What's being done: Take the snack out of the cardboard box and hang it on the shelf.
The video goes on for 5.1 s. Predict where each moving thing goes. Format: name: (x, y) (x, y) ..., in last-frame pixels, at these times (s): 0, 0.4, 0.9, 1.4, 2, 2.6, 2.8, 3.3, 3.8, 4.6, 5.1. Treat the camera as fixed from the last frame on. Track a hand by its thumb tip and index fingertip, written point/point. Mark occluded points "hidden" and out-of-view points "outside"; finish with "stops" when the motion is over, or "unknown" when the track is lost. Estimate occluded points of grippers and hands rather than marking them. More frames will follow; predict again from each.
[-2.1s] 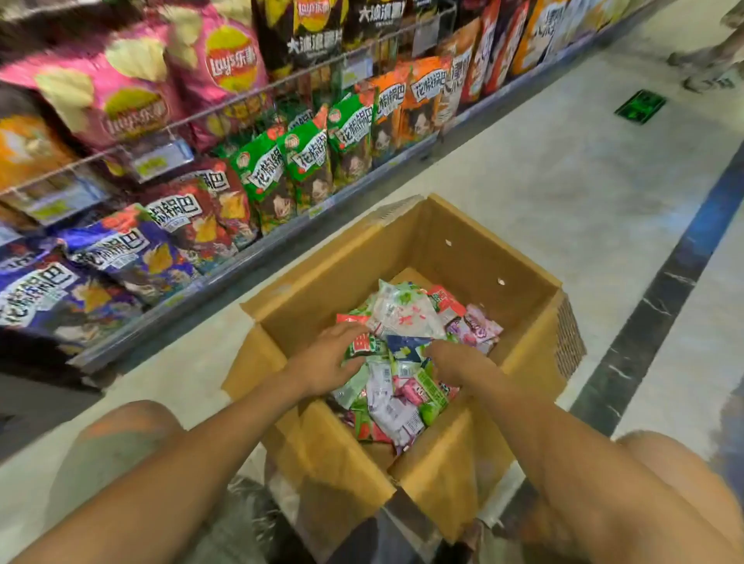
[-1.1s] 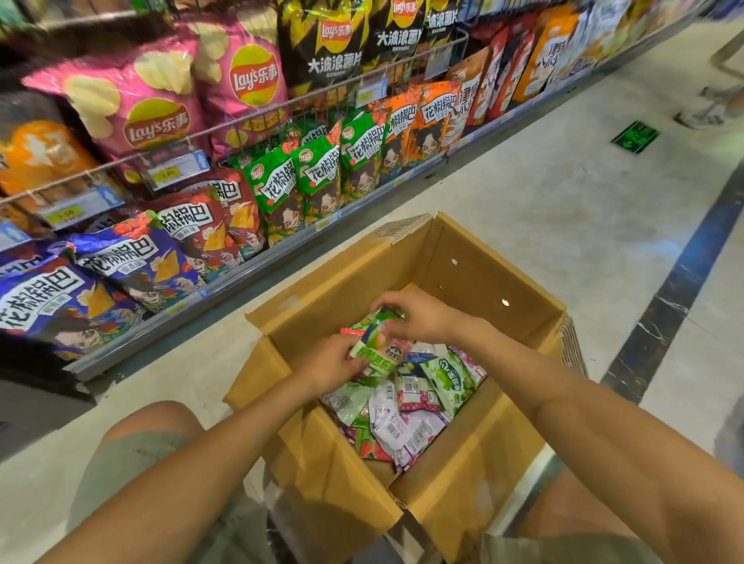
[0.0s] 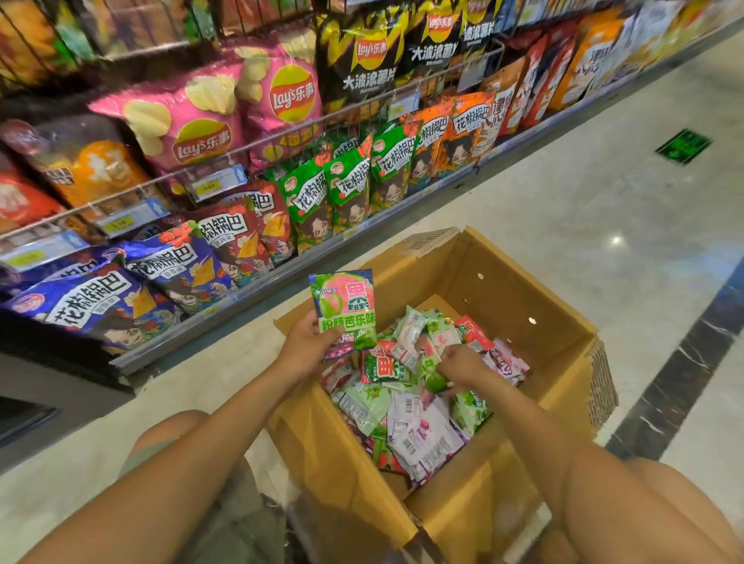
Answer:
green and pink guava candy packet: (344, 310) (314, 159) hidden hidden hidden hidden hidden hidden hidden hidden hidden
green and pink guava candy packet: (437, 355) (454, 155) hidden hidden hidden hidden hidden hidden hidden hidden hidden
left hand: (340, 324)/(341, 310) (299, 174)/(299, 148) unknown
right hand: (445, 365)/(449, 364) (487, 164)/(491, 169) unknown

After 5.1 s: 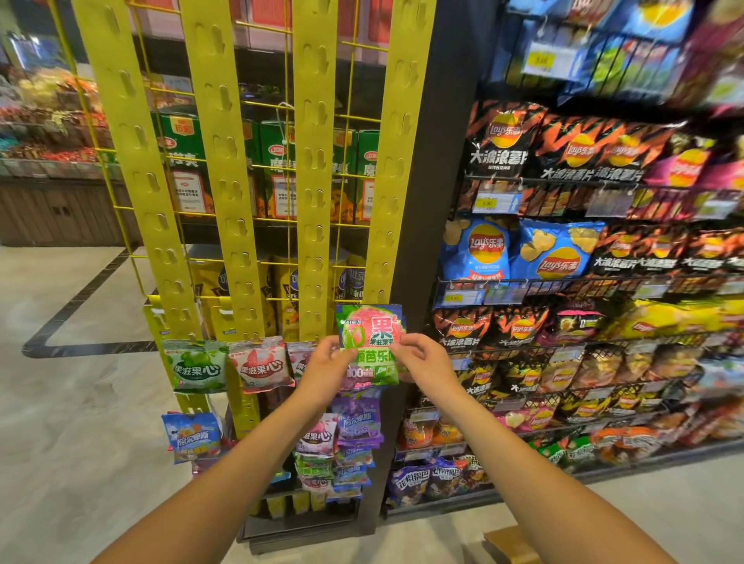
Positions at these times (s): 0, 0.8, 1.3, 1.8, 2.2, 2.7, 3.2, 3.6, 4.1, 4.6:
green and pink guava candy packet: (370, 343) (379, 331) (378, 337) (379, 327) (379, 327) (379, 327) hidden hidden hidden hidden
left hand: (356, 346)/(357, 341) (357, 326)/(356, 327) (354, 337)/(353, 336) (353, 356)/(351, 336) (401, 396)/(401, 352) (599, 541)/(599, 474) outside outside (673, 544)/(666, 503) outside
right hand: (391, 345)/(393, 342) (400, 327)/(405, 327) (399, 337)/(404, 337) (399, 345)/(409, 337) (446, 390)/(457, 356) (684, 554)/(694, 497) outside outside (733, 554)/(733, 536) outside

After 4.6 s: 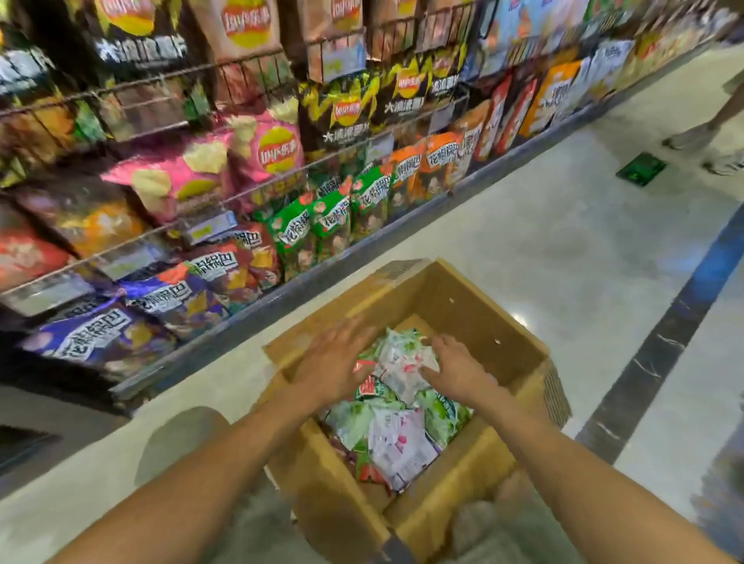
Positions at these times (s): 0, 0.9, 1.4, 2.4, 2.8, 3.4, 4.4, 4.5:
white and purple grape candy packet: (401, 444) (401, 460) (396, 365) (351, 341) (352, 336) (354, 333) (350, 321) (346, 314)
white and purple grape candy packet: hidden (386, 432) (386, 432) (390, 432) (386, 430) (395, 389) (372, 318) (367, 313)
left hand: (375, 362)/(373, 325) (366, 361)/(368, 357) (381, 367)/(382, 358) (330, 334)/(341, 332) (353, 339)/(351, 334) (358, 345)/(355, 333) (367, 330)/(364, 320) (364, 320)/(360, 309)
right hand: (422, 369)/(427, 343) (405, 435)/(408, 437) (403, 343)/(400, 349) (400, 433)/(398, 410) (403, 434)/(397, 411) (405, 388)/(413, 389) (410, 309)/(390, 303) (403, 302)/(396, 282)

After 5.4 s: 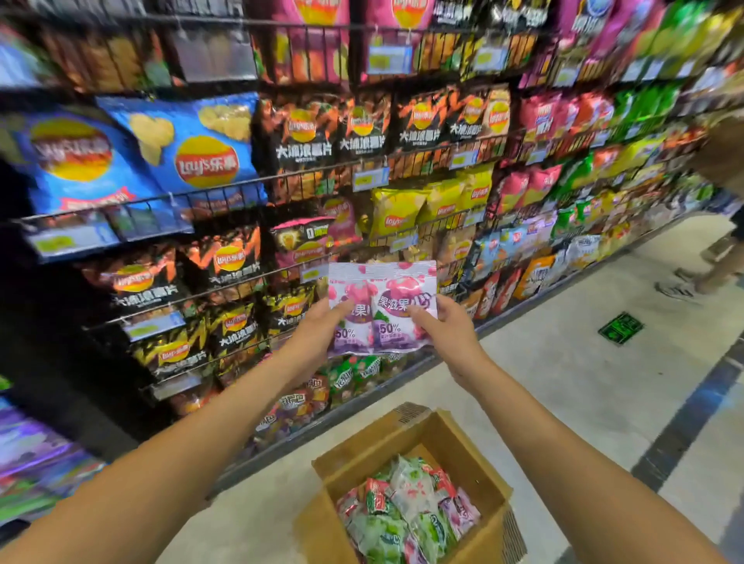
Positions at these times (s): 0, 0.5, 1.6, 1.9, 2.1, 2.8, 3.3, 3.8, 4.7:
white and purple grape candy packet: (352, 308) (212, 295) outside outside outside outside outside outside outside
white and purple grape candy packet: (403, 306) (317, 265) outside outside outside outside outside outside outside
left hand: (356, 296)/(357, 291) (190, 307)/(204, 291) outside outside outside outside outside outside outside
right hand: (411, 306)/(411, 311) (327, 265)/(326, 267) outside outside outside outside outside outside outside

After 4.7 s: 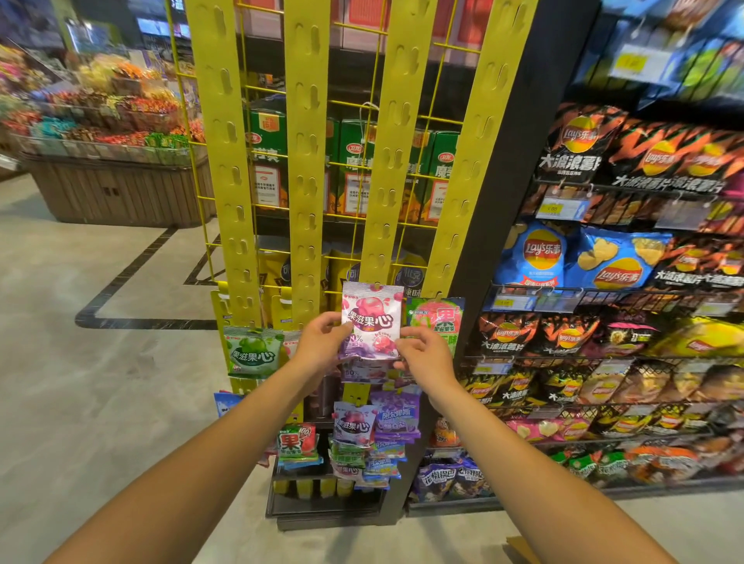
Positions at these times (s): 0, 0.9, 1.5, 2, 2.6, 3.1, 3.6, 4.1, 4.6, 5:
left hand: (350, 324)/(353, 322) (349, 339)/(344, 328) (414, 389)/(407, 358) (620, 502)/(620, 438) outside outside outside/(677, 540) outside outside outside
right hand: (400, 343)/(399, 337) (397, 352)/(399, 349) (471, 391)/(472, 376) (699, 505)/(700, 464) outside outside outside outside outside outside

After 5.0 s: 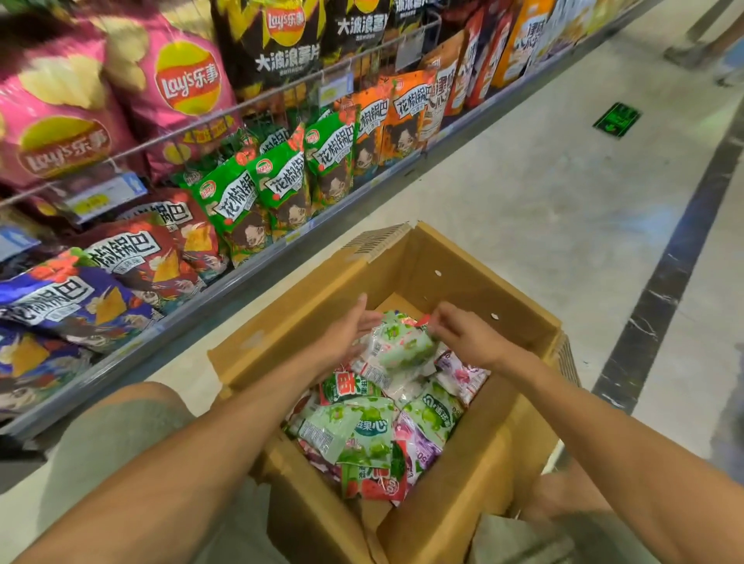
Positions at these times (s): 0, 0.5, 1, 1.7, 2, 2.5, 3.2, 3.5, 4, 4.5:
green apple candy packet: (401, 342) (377, 314) (334, 274) (337, 245) (321, 129) hidden hidden hidden hidden hidden
white and pink candy packet: (395, 374) (395, 374) (385, 355) (393, 342) (412, 250) hidden hidden hidden hidden hidden
left hand: (364, 296)/(384, 314) (382, 321)/(378, 315) (339, 276)/(338, 268) (345, 249)/(342, 242) (333, 121)/(320, 127) unknown
right hand: (431, 324)/(433, 330) (422, 284)/(413, 295) (400, 374)/(399, 364) (414, 331)/(400, 335) (430, 264)/(418, 245) unknown

